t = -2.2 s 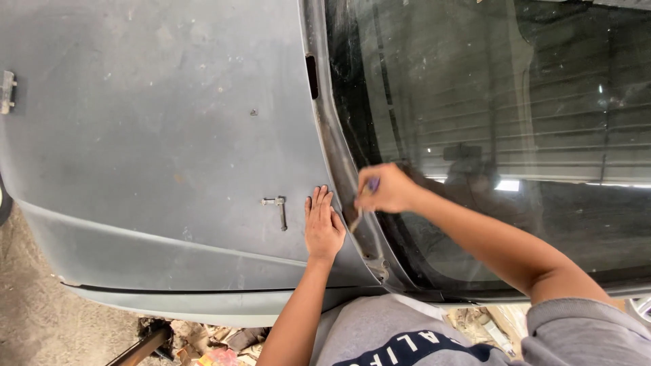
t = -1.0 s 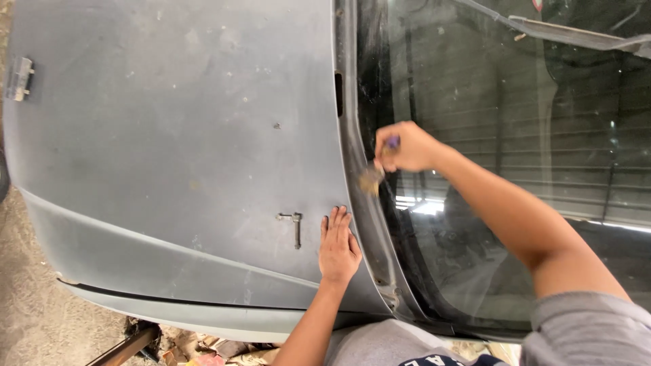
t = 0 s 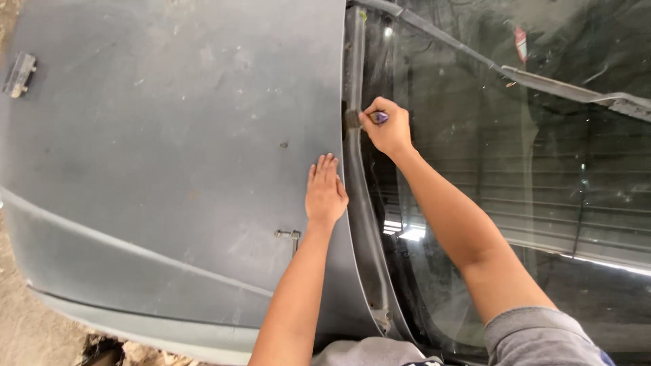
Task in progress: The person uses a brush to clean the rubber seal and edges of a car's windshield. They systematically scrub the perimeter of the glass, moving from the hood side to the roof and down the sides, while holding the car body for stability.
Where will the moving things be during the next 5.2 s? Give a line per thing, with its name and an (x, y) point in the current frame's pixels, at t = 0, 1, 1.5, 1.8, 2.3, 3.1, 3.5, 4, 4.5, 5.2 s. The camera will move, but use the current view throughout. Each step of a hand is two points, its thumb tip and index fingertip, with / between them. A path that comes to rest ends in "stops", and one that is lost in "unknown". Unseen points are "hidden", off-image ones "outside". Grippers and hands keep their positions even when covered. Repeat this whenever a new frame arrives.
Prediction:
wooden paintbrush with purple tip: (366, 119) (387, 230) (370, 90) (374, 239) (379, 194) (375, 224) (401, 114) (526, 360) (532, 360) outside
left hand: (335, 179)/(335, 159) (330, 169)/(331, 155) (330, 170)/(331, 155) (330, 167)/(330, 152) (332, 169)/(333, 155) (334, 167)/(333, 152) (340, 178)/(341, 164) (428, 267)/(435, 256) (411, 310)/(423, 289) outside/(520, 354)
right hand: (359, 116)/(364, 114) (389, 234)/(382, 228) (371, 98)/(365, 94) (379, 236)/(370, 242) (382, 182)/(375, 187) (374, 222)/(365, 219) (402, 118)/(397, 114) outside/(528, 356) outside outside

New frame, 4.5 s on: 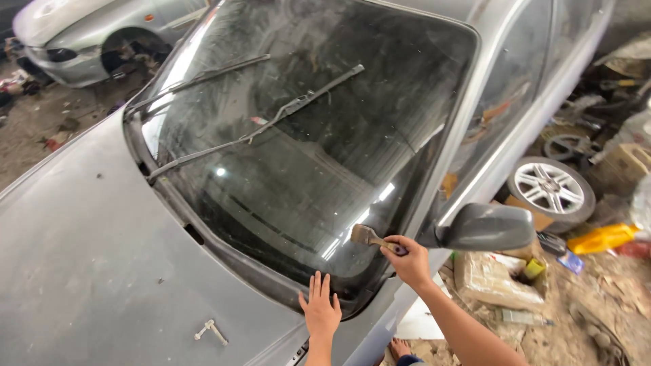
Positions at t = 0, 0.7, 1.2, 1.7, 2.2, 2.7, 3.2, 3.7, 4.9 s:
wooden paintbrush with purple tip: (378, 241) (427, 239) (462, 228) (395, 161) (397, 87) (420, 37) (435, 46) (429, 41) (433, 39)
left hand: (335, 294)/(328, 275) (387, 263)/(378, 245) (461, 243)/(466, 233) (406, 160)/(402, 157) (409, 86)/(402, 81) (430, 38)/(424, 34) (445, 48)/(437, 48) (439, 40)/(433, 43) (443, 38)/(436, 39)
right hand: (382, 249)/(385, 243) (423, 240)/(425, 235) (463, 232)/(465, 222) (460, 127)/(466, 124) (451, 97)/(466, 81) stops

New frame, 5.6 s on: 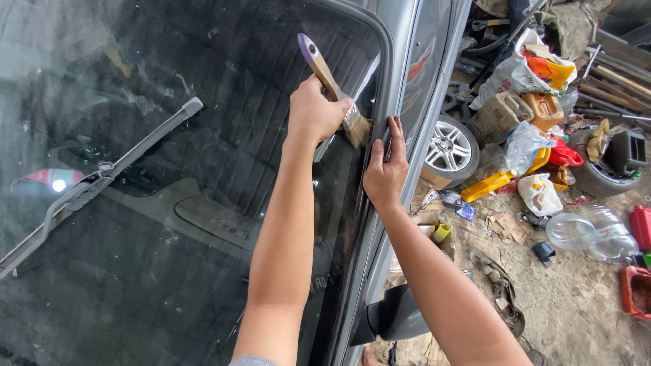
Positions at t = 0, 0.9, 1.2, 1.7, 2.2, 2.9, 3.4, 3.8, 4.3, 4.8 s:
wooden paintbrush with purple tip: (334, 89) (325, 116) (340, 76) (337, 128) (350, 70) (333, 76) (338, 115) (334, 82) (328, 124) (335, 110)
left hand: (346, 102)/(335, 90) (343, 113)/(332, 113) (354, 75)/(349, 78) (352, 130)/(345, 134) (365, 72)/(354, 72) (349, 74)/(337, 83) (355, 121)/(344, 120) (345, 83)/(312, 74) (343, 133)/(311, 115) (351, 114)/(317, 101)

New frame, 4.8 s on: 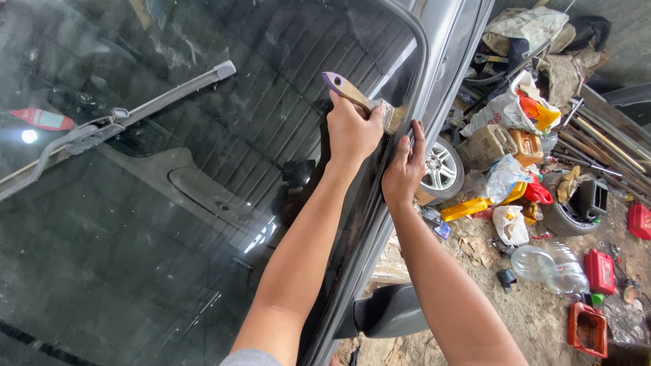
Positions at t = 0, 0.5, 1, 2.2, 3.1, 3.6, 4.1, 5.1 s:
wooden paintbrush with purple tip: (364, 104) (357, 86) (349, 89) (361, 93) (341, 135) (349, 95) (347, 103) (350, 98)
left hand: (379, 110)/(348, 92) (373, 91)/(336, 75) (368, 95)/(340, 83) (379, 100)/(364, 97) (359, 142)/(346, 136) (369, 99)/(352, 99) (369, 107)/(348, 104) (368, 102)/(354, 97)
right hand: (407, 138)/(416, 121) (406, 138)/(415, 121) (404, 140)/(413, 122) (401, 144)/(412, 124) (395, 147)/(407, 123) stops

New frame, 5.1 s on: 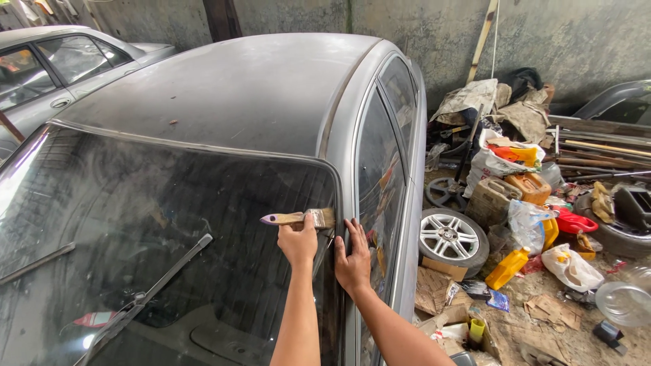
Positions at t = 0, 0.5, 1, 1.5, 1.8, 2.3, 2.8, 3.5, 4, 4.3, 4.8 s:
wooden paintbrush with purple tip: (299, 219) (291, 229) (300, 241) (297, 220) (301, 242) (298, 230) (293, 232) (295, 254) (302, 256) (290, 268) (301, 261)
left hand: (312, 216)/(303, 217) (307, 227)/(295, 230) (313, 241)/(303, 239) (309, 218)/(297, 221) (314, 243)/(300, 242) (310, 229)/(289, 228) (305, 233)/(281, 226) (307, 257)/(289, 250) (315, 257)/(296, 252) (303, 270)/(284, 267) (315, 264)/(296, 258)

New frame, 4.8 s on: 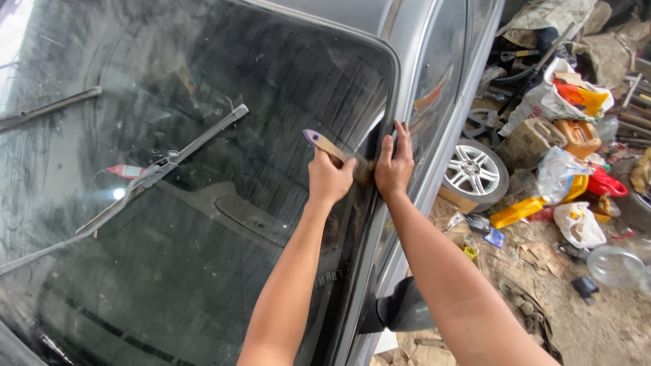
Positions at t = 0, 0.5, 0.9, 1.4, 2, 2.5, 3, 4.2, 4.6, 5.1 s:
wooden paintbrush with purple tip: (339, 156) (327, 129) (336, 173) (333, 120) (329, 158) (337, 170) (338, 142) stops
left hand: (354, 161)/(334, 152) (344, 131)/(324, 128) (352, 177)/(334, 168) (348, 123)/(327, 120) (340, 159)/(322, 156) (352, 176)/(333, 171) (347, 144)/(329, 140) (349, 143)/(334, 144) stops

